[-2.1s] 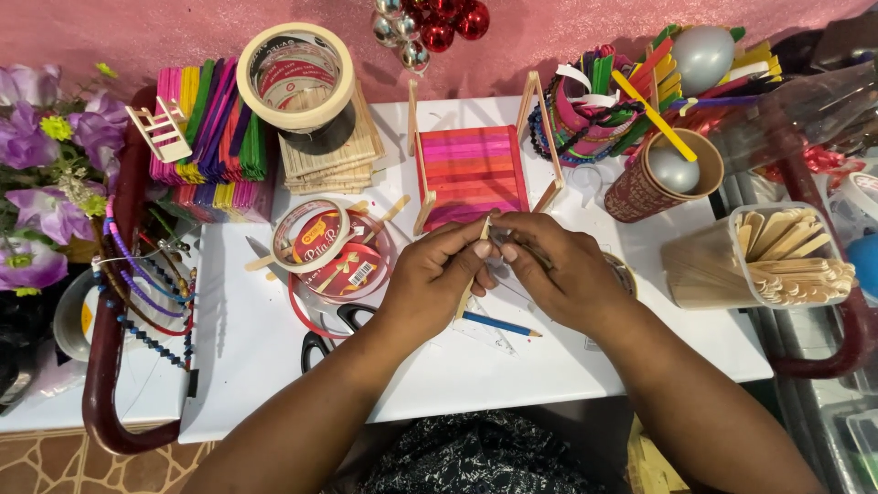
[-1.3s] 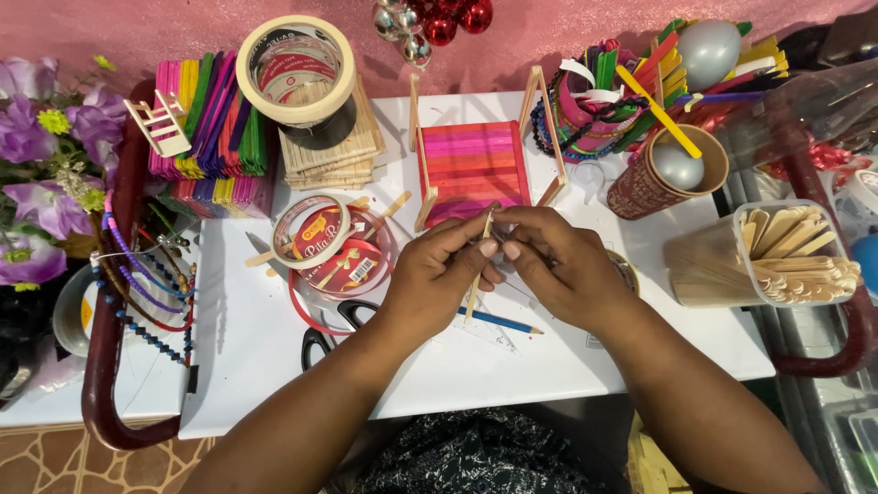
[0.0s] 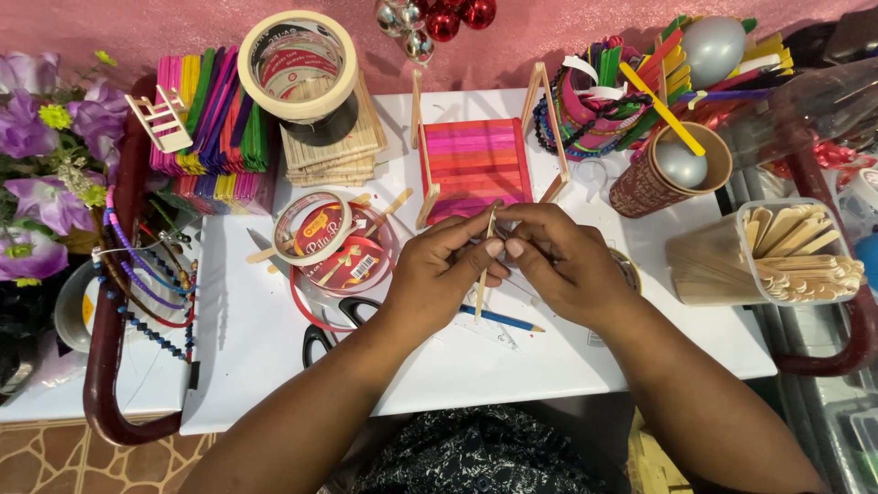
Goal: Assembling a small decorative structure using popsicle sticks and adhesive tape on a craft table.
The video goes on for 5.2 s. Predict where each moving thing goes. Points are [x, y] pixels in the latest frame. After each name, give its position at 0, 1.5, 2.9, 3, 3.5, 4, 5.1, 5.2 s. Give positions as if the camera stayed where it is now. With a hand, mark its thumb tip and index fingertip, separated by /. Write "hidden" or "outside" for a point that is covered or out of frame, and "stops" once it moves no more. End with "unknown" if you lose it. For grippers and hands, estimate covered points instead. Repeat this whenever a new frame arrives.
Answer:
yellow utility knife: [530, 246] [529, 253] [527, 255] [527, 255] [534, 262] [537, 264] [547, 273] [548, 273]
right hand: [516, 240]/[496, 216] [528, 234]/[502, 218] [519, 244]/[501, 222] [518, 246]/[503, 222] [531, 236]/[508, 222] stops

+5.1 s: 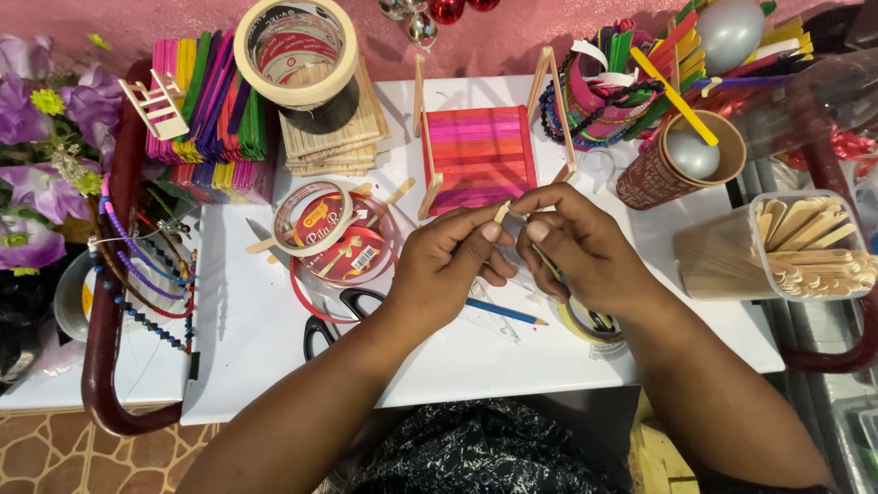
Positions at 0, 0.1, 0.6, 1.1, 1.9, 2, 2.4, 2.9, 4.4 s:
plain wooden popsicle stick: [484, 247] [484, 247] [483, 242] [479, 255] [483, 248] [485, 249] [489, 244] [504, 257] [472, 242]
yellow utility knife: [551, 266] [553, 266] [557, 269] [561, 272] [565, 247] [566, 247] [565, 251] [591, 278] hidden
left hand: [493, 227]/[509, 208] [489, 223]/[511, 210] [491, 221]/[500, 193] [496, 230]/[495, 206] [497, 234]/[501, 220] [495, 237]/[499, 229] [497, 238]/[498, 230] [557, 312]/[567, 320] [477, 214]/[490, 212]
right hand: [540, 228]/[516, 211] [541, 228]/[516, 212] [540, 234]/[508, 210] [549, 243]/[502, 211] [566, 237]/[526, 200] [564, 241]/[526, 203] [557, 243]/[525, 208] [544, 246]/[532, 264] [550, 246]/[518, 235]

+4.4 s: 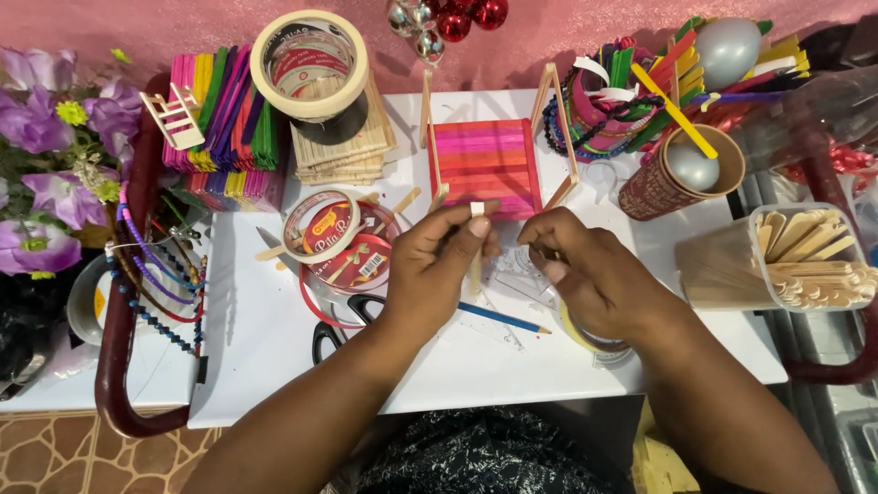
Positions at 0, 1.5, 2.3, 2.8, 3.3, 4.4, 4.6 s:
plain wooden popsicle stick: [476, 250] [489, 250] [486, 260] [490, 258] [492, 260] [502, 265] [500, 264]
yellow utility knife: hidden [534, 237] [534, 241] [551, 245] [550, 246] [547, 256] [546, 255]
left hand: [481, 222]/[494, 221] [493, 236]/[505, 215] [495, 238]/[506, 214] [499, 240]/[506, 210] stops
right hand: [552, 254]/[522, 243] [525, 234]/[513, 210] [524, 231]/[510, 212] [532, 234]/[511, 208] [527, 234]/[511, 209] [539, 233]/[516, 214] [539, 233]/[515, 213]

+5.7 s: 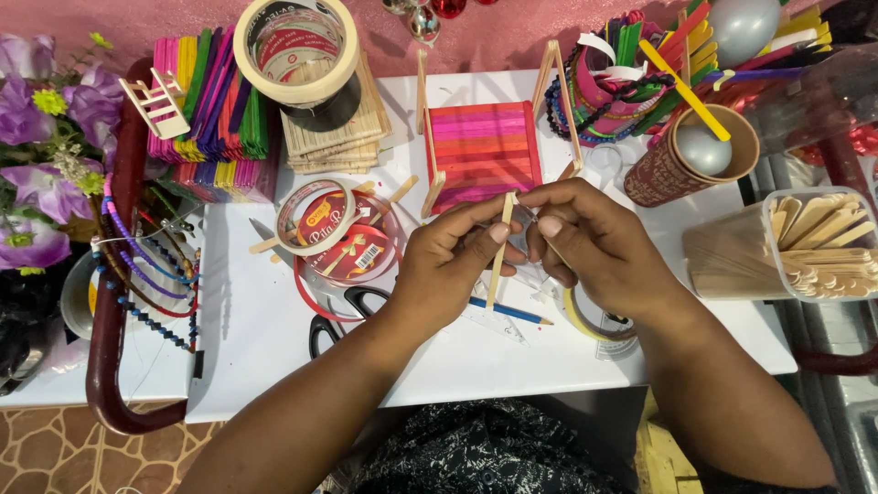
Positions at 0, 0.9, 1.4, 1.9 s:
plain wooden popsicle stick: [499, 251] [498, 256] [499, 242] [527, 287]
yellow utility knife: [560, 257] [564, 246] [593, 255] [655, 269]
left hand: [503, 232]/[513, 200] [506, 238]/[516, 226] [493, 226]/[495, 214] [472, 258]/[500, 269]
right hand: [549, 223]/[520, 204] [539, 236]/[539, 220] [546, 259]/[545, 233] [603, 277]/[601, 267]

